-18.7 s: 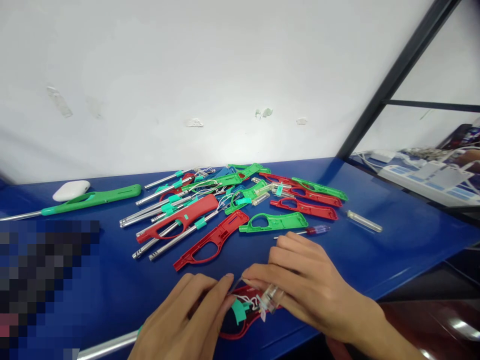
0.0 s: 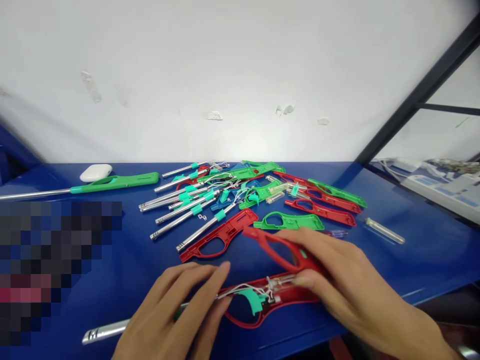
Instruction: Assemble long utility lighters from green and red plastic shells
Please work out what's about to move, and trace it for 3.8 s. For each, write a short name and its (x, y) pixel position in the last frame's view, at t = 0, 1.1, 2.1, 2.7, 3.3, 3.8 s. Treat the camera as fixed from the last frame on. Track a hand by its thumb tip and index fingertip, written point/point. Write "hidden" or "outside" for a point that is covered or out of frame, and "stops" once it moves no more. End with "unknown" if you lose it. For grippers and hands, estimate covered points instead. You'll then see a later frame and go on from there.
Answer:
red lighter cover shell with teal switch: (289, 252) (267, 306) (265, 309) (263, 313) stops
open red lighter body with metal nozzle: (245, 303) (242, 292) stops
left hand: (211, 299)/(232, 274) (214, 291)/(238, 290) stops
right hand: (287, 276)/(271, 244) (289, 296)/(248, 292) (287, 303)/(250, 297) (290, 302)/(248, 295) (288, 302)/(248, 296) (287, 301)/(247, 291)

